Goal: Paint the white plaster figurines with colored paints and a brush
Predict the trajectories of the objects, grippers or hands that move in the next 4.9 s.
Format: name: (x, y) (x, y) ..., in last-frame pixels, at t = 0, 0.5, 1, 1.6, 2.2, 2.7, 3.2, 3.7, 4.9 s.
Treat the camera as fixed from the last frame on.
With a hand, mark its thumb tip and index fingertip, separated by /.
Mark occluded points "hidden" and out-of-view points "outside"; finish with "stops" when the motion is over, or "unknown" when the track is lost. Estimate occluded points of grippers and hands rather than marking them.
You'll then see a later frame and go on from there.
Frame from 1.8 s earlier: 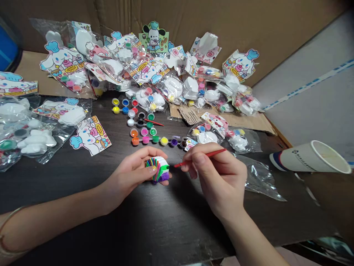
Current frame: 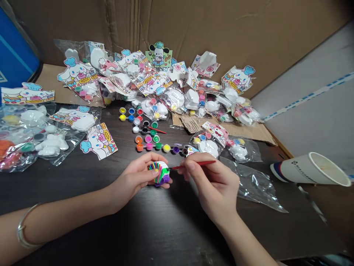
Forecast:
red paintbrush: (192, 166) (163, 133) (162, 132) (167, 128) (198, 163) (190, 163) (194, 162) (193, 163) (194, 165)
right hand: (187, 160)/(185, 170) (158, 127)/(158, 135) (155, 129)/(155, 136) (164, 124)/(165, 133) (199, 154)/(191, 164) (188, 156)/(180, 165) (195, 154)/(188, 163) (192, 155)/(186, 164) (195, 159)/(185, 168)

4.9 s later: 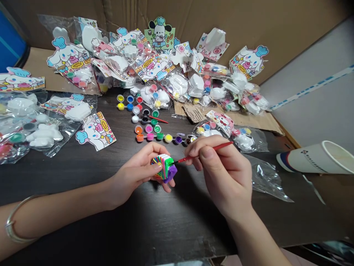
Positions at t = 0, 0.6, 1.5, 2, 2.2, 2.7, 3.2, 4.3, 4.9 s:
red paintbrush: (200, 154) (200, 154) (199, 154) (203, 151) (196, 149) (200, 149) (200, 148) (205, 147) (205, 146)
left hand: (170, 160)/(169, 160) (171, 161)/(170, 161) (170, 162)/(169, 160) (168, 159)/(167, 158) stops
right hand: (201, 146)/(190, 156) (199, 148)/(190, 160) (195, 149)/(189, 161) (197, 146)/(192, 156) (194, 143)/(189, 154) (196, 142)/(190, 153) (197, 141)/(192, 153) stops

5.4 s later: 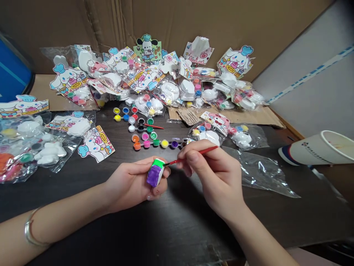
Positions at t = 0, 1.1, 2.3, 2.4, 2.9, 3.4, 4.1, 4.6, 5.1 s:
multicolored striped plaster figurine: (156, 173) (158, 170) (160, 173) (160, 174) (161, 174) (155, 165) (156, 169) (157, 167) (156, 165)
red paintbrush: (190, 157) (188, 154) (186, 154) (189, 151) (188, 157) (239, 105) (148, 116) (150, 114) (153, 111)
left hand: (158, 165)/(168, 168) (165, 164)/(158, 161) (168, 167)/(160, 164) (168, 168)/(160, 165) (168, 170)/(160, 167) (166, 160)/(156, 159) (160, 167)/(155, 164) stops
right hand: (187, 149)/(183, 162) (186, 148)/(182, 160) (182, 148)/(180, 161) (184, 144)/(183, 158) (180, 149)/(181, 164) (240, 94)/(237, 104) (147, 120)/(148, 124) (147, 118)/(148, 123) (150, 109)/(152, 113)

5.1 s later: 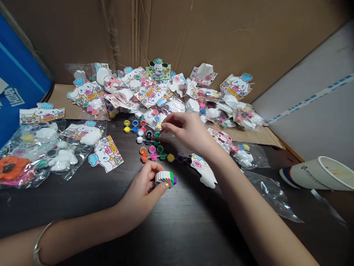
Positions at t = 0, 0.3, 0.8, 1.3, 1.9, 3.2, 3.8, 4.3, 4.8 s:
multicolored striped plaster figurine: (165, 180) (167, 181) (170, 185) stops
red paintbrush: (164, 128) (206, 142) (198, 164) (193, 170) (191, 169) (190, 169) (190, 168) (195, 168) (193, 177)
left hand: (170, 185)/(164, 176) (174, 186)/(167, 176) (175, 190)/(172, 178) (176, 191)/(174, 184) (175, 191)/(174, 184) (175, 193)/(175, 186) (176, 193)/(174, 186) (176, 193)/(171, 185) (172, 192)/(169, 185)
right hand: (162, 125)/(163, 129) (200, 136)/(201, 143) (195, 156)/(195, 167) (186, 162)/(189, 172) (183, 161)/(188, 174) (183, 162)/(187, 173) (184, 161)/(189, 172) (186, 160)/(193, 172) (183, 172)/(191, 183)

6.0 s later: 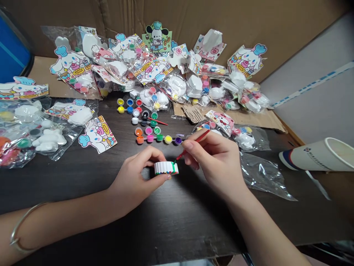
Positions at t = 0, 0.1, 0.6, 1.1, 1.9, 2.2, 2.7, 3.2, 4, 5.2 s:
multicolored striped plaster figurine: (166, 168) (167, 169) (166, 169) (167, 170) (168, 172) (169, 174) (169, 175) (170, 177) (170, 168) (165, 166)
red paintbrush: (191, 146) (192, 144) (190, 154) (190, 150) (193, 151) (196, 146) (194, 149) (197, 152) (218, 125) (193, 138)
left hand: (169, 174)/(165, 167) (168, 175)/(165, 168) (167, 174)/(164, 168) (168, 174)/(165, 168) (164, 175)/(165, 171) (165, 176)/(167, 173) (161, 174)/(169, 175) (163, 174)/(171, 178) (178, 177)/(160, 159) (167, 165)/(162, 149)
right hand: (179, 140)/(186, 152) (181, 136)/(187, 150) (179, 147)/(189, 162) (179, 143)/(186, 156) (180, 144)/(189, 159) (184, 136)/(191, 151) (184, 142)/(191, 155) (184, 144)/(191, 157) (222, 108)/(219, 128) (188, 133)/(187, 143)

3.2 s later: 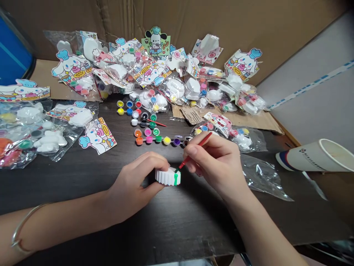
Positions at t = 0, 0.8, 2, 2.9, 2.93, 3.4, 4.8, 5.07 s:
multicolored striped plaster figurine: (168, 177) (168, 168) (164, 167) (165, 168) (165, 169) (165, 170) (168, 171) (169, 172)
red paintbrush: (194, 152) (214, 127) (190, 139) (182, 150) (182, 150) (181, 151) (184, 146) (185, 146)
left hand: (161, 174)/(169, 178) (175, 178)/(158, 160) (165, 166)/(160, 150) (164, 171)/(165, 152) (164, 172)/(165, 152) (165, 172)/(165, 152) (167, 174)/(167, 155) (169, 174)/(166, 155)
right hand: (181, 145)/(188, 157) (217, 110)/(215, 130) (184, 135)/(184, 144) (171, 140)/(180, 154) (171, 140)/(180, 154) (172, 139)/(179, 154) (175, 137)/(181, 150) (182, 135)/(183, 148)

